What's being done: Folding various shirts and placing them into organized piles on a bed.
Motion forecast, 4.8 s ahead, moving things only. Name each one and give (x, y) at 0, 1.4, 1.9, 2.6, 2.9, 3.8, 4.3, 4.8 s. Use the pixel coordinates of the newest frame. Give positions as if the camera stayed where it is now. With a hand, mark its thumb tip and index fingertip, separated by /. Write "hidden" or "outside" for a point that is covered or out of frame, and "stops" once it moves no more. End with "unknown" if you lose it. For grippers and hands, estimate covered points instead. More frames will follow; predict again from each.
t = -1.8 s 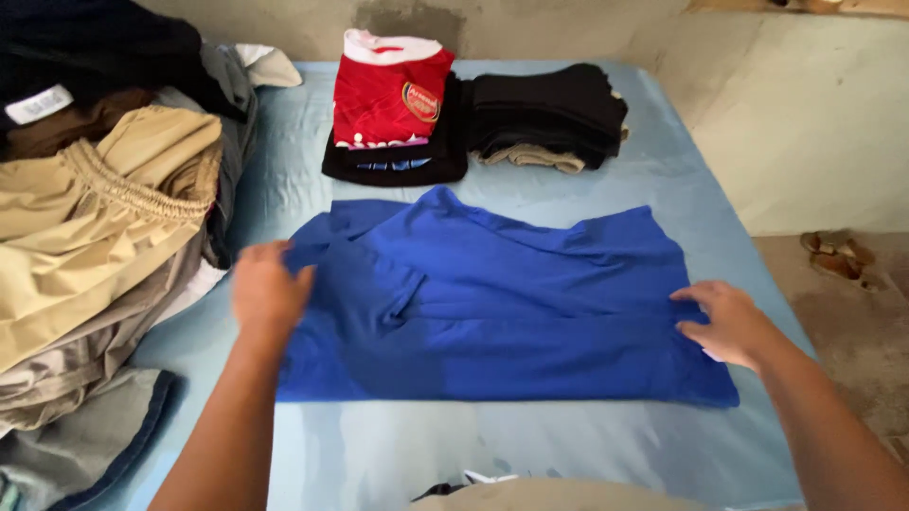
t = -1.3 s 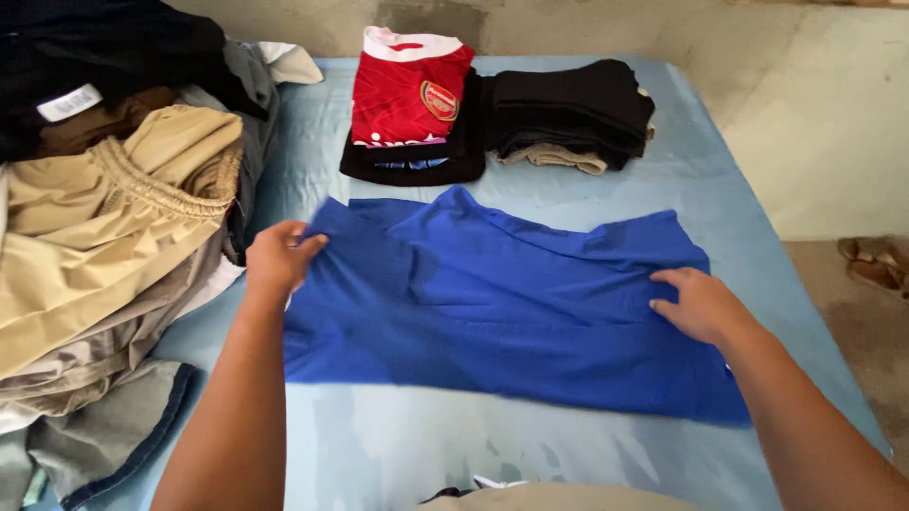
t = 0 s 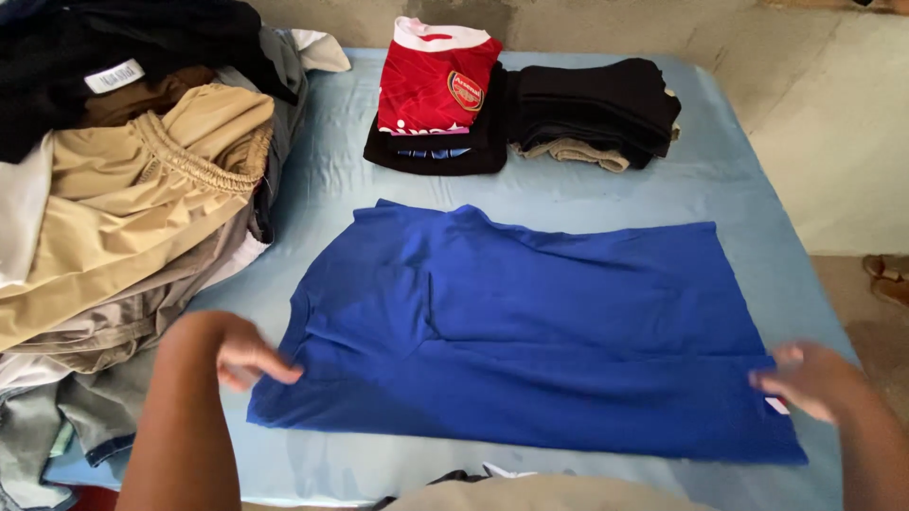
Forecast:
blue t-shirt: (518, 338) (524, 324) (521, 314) (521, 314) (516, 313) stops
left hand: (299, 371)/(275, 367) (408, 175)/(394, 177) (379, 228)/(335, 225) (319, 304)/(294, 311) (288, 376)/(272, 340) (375, 257)/(379, 220) (319, 359)/(297, 351) (332, 293)/(326, 303)
right hand: (748, 374)/(782, 356) (670, 230)/(671, 213) (655, 262)/(671, 231) (687, 344)/(706, 312) (706, 344)/(720, 330) (642, 355)/(640, 344) (724, 329)/(728, 327) (750, 329)/(751, 336)

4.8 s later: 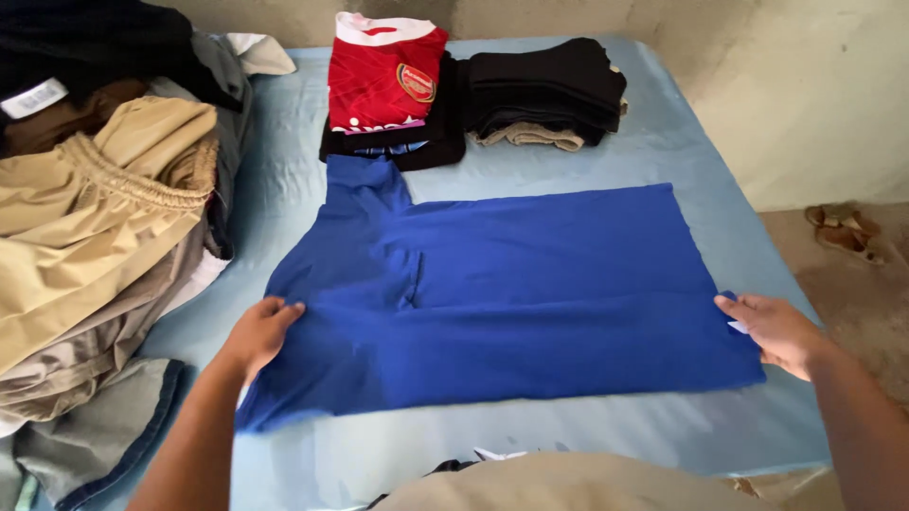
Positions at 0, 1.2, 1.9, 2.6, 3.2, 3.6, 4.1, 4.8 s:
left hand: (304, 304)/(299, 314) (285, 327)/(272, 325) (335, 274)/(331, 257) (297, 369)/(277, 383) (270, 398)/(247, 393) (387, 292)/(353, 252) (370, 313)/(351, 272) (455, 315)/(446, 299)
right hand: (720, 297)/(722, 303) (740, 339)/(749, 321) (696, 320)/(697, 315) (725, 322)/(737, 317) (745, 353)/(753, 300) (616, 308)/(640, 257) (667, 324)/(705, 290) (600, 316)/(598, 303)

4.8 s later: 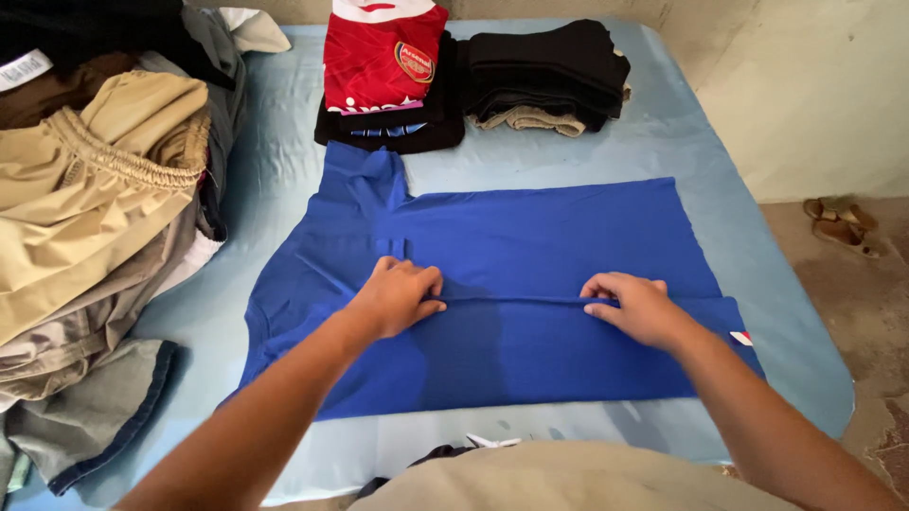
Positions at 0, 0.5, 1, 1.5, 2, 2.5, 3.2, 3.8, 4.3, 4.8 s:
left hand: (443, 308)/(435, 292) (475, 372)/(463, 315) (327, 356)/(292, 322) (271, 381)/(251, 378) (252, 385)/(241, 392) (246, 390)/(230, 388) (308, 298)/(283, 298) (294, 268)/(278, 279) (294, 291)/(271, 324) (325, 309)/(324, 287)
right hand: (591, 311)/(588, 298) (540, 377)/(538, 322) (728, 329)/(744, 304) (731, 312)/(742, 306) (738, 341)/(760, 359) (746, 346)/(758, 342) (730, 312)/(726, 311) (715, 313)/(715, 310) (719, 331)/(736, 324) (722, 309)/(730, 298)

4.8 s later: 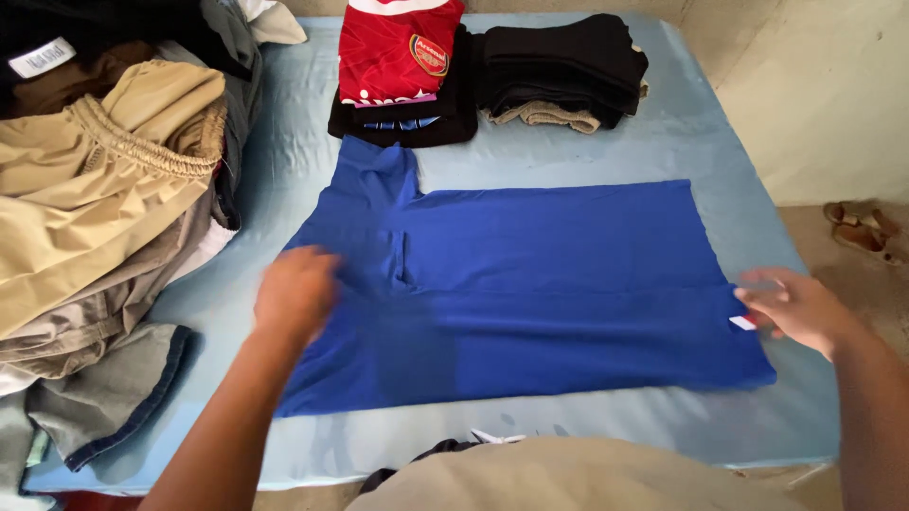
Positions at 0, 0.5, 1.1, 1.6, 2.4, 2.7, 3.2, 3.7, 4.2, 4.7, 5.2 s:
left hand: (338, 289)/(337, 268) (406, 285)/(401, 268) (467, 382)/(461, 319) (479, 389)/(456, 315) (319, 268)/(285, 241) (309, 245)/(295, 230) (299, 226)/(307, 223) (280, 267)/(278, 265) (275, 331)/(256, 311) (364, 319)/(345, 270) (356, 310)/(331, 264)
right hand: (733, 303)/(742, 292) (704, 283)/(706, 275) (713, 309)/(739, 270) (580, 339)/(588, 288) (482, 303)/(497, 252) (423, 269)/(430, 244) (391, 235)/(398, 238) (385, 267)/(384, 261) (406, 340)/(379, 317) (376, 368)/(371, 295) (375, 377)/(375, 303)

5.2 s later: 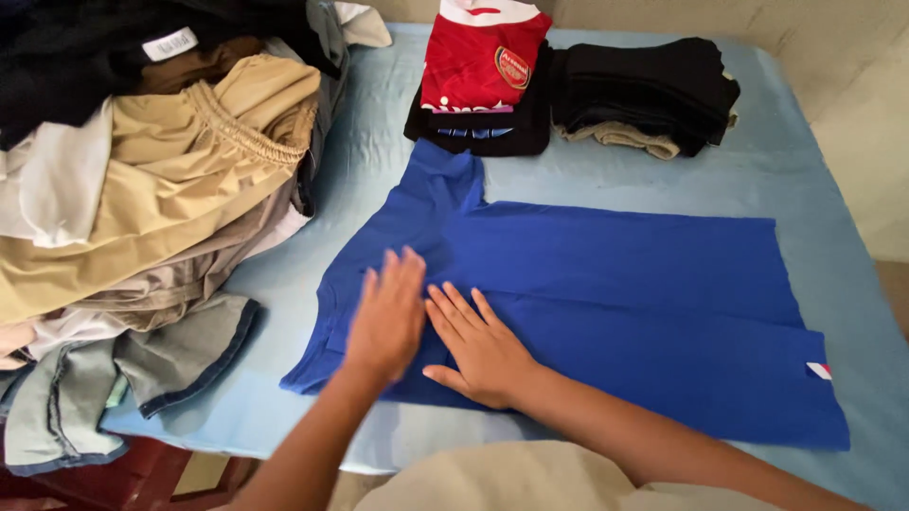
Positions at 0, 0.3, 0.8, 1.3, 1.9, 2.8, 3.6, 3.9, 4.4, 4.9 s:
blue t-shirt: (540, 307) (540, 307) (540, 307) (540, 307) (542, 304) (547, 305) (547, 304) (552, 342) (554, 356) (562, 357)
left hand: (415, 308)/(397, 262) (377, 329)/(347, 286) (519, 356)/(506, 299) (466, 351)/(440, 295) (430, 345)/(422, 336) (463, 241)/(472, 221) (406, 212)/(413, 192) (380, 320)/(396, 291) (389, 432)/(408, 387) (338, 274)/(323, 294)
right hand: (429, 374)/(435, 304) (536, 359)/(555, 297) (560, 369)/(575, 310) (682, 327)/(727, 284) (622, 337)/(651, 296) (691, 275)/(697, 250) (786, 261)/(786, 246) (827, 342)/(823, 323) (825, 389)/(818, 364) (778, 320)/(777, 285)

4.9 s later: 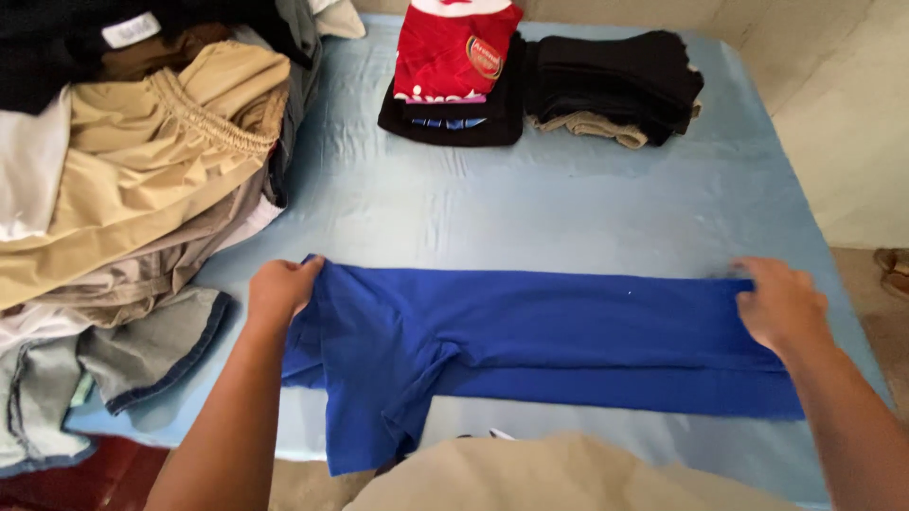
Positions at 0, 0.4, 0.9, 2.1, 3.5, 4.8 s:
blue t-shirt: (540, 338) (531, 337) (527, 338) (543, 288) (551, 287) (550, 284)
left hand: (317, 261)/(302, 281) (297, 291)/(290, 309) (326, 281)/(290, 258) (368, 335)/(338, 305) (365, 237)/(348, 245) (368, 244)/(348, 244)
right hand: (743, 298)/(742, 264) (734, 295)/(734, 284) (724, 293)/(729, 261) (456, 346)/(421, 313) (472, 259)/(474, 270) (454, 286)/(454, 241)

